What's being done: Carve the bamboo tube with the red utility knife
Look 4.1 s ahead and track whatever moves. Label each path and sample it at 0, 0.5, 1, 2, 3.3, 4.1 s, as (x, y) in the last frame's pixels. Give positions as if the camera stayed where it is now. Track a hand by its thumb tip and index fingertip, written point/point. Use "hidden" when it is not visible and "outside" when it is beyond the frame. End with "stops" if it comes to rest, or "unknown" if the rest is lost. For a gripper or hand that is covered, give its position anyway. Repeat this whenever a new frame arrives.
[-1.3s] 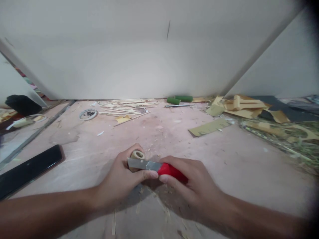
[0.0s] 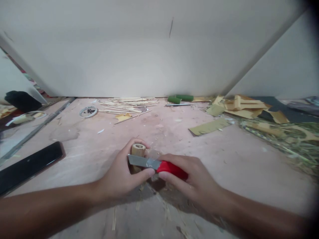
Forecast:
left hand: (157, 170)/(148, 149) (158, 174)/(150, 147) (160, 177)/(151, 143) (163, 176)/(147, 167) (161, 171)/(144, 167) (157, 172)/(151, 150)
right hand: (159, 172)/(157, 170) (159, 174)/(155, 172) (159, 174)/(162, 177) stops

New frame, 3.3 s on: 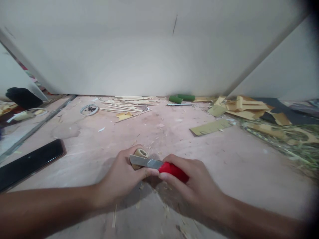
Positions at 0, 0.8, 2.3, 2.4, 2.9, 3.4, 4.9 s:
red utility knife: (162, 166) (160, 168) (175, 142) (173, 146) (160, 167) (161, 169) (161, 170)
left hand: (162, 170)/(145, 166) (157, 171)/(152, 150) (154, 156)/(140, 163) (153, 155)/(141, 163) (160, 173)/(151, 154) (162, 174)/(145, 166) (163, 177)/(155, 156)
right hand: (160, 172)/(163, 176) (159, 173)/(162, 176) (173, 147)/(177, 159) (171, 149)/(175, 159) (159, 173)/(164, 177) (160, 173)/(168, 181) (160, 175)/(161, 181)

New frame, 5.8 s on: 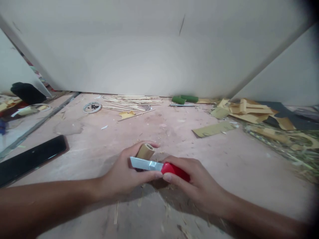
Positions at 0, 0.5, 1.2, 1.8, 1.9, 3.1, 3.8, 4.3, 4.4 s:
red utility knife: (162, 167) (164, 165) (165, 165) (164, 168) (164, 168) (164, 167) (164, 167) (166, 162) (162, 168)
left hand: (165, 175)/(158, 149) (165, 169)/(149, 161) (164, 169)/(152, 159) (166, 174)/(152, 163) (166, 174)/(153, 163) (162, 175)/(149, 157) (164, 170)/(144, 165) (161, 168)/(150, 156) (162, 172)/(152, 153)

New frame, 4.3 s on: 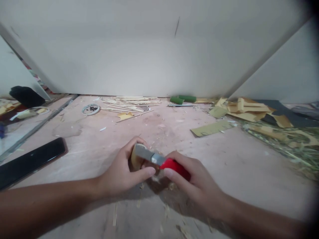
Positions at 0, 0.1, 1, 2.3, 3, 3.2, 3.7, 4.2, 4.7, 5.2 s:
short bamboo tube: (137, 157) (139, 155) (142, 157) (142, 147) (137, 150) (137, 150) (141, 153) (141, 151) (144, 150) (141, 150)
red utility knife: (164, 162) (160, 169) (162, 168) (172, 153) (172, 156) (171, 158) (178, 152) (167, 156) (161, 162) (161, 160)
left hand: (158, 168)/(148, 156) (159, 172)/(149, 154) (163, 175)/(146, 165) (151, 151)/(152, 146) (128, 128)/(129, 146) (128, 122)/(124, 147) (151, 158)/(155, 149) (158, 168)/(153, 146) (159, 166)/(156, 148) (159, 161)/(148, 156)
right hand: (163, 168)/(165, 173) (160, 173)/(164, 179) (162, 174)/(166, 180) (167, 160)/(171, 168) (166, 163)/(173, 171) (166, 163)/(173, 172) (171, 159)/(172, 160) (164, 163)/(162, 163) (160, 170)/(161, 170) (162, 167)/(154, 157)

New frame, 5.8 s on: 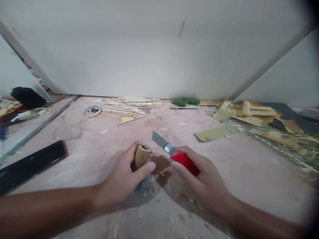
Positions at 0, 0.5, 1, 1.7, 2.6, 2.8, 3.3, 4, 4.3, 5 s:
red utility knife: (176, 154) (164, 168) (162, 173) (164, 170) (162, 172) (163, 173) (164, 169) (168, 165) (162, 172) (162, 170)
left hand: (155, 160)/(150, 157) (157, 173)/(156, 149) (162, 178)/(157, 149) (163, 173)/(149, 165) (163, 177)/(158, 144) (163, 179)/(159, 150) (163, 173)/(149, 165) (158, 169)/(150, 157) (163, 178)/(154, 160) (164, 175)/(150, 162)
right hand: (172, 159)/(170, 157) (165, 177)/(159, 164) (164, 181)/(156, 175) (165, 179)/(158, 163) (163, 183)/(155, 175) (164, 183)/(157, 176) (165, 177)/(158, 163) (167, 172)/(163, 165) (162, 181)/(158, 176) (161, 178)/(160, 177)

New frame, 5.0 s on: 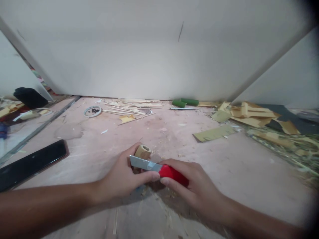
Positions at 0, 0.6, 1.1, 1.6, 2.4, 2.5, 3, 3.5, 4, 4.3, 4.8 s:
red utility knife: (161, 169) (161, 171) (162, 173) (172, 153) (162, 168) stops
left hand: (163, 173)/(149, 161) (163, 178)/(150, 166) (165, 180)/(149, 168) (157, 160)/(144, 165) (156, 169)/(151, 152) (157, 175)/(154, 152) (160, 170)/(152, 159) (161, 169)/(149, 161) (160, 170)/(151, 164) (161, 170)/(151, 164) (160, 169)/(148, 166)
right hand: (160, 177)/(160, 176) (162, 180)/(163, 182) (163, 182)/(156, 172) (169, 160)/(167, 161) (164, 175)/(163, 173) (163, 175)/(161, 173) (163, 174)/(161, 173) (163, 172)/(161, 173) (163, 174)/(160, 173) (163, 175)/(160, 174) (163, 174)/(159, 171)

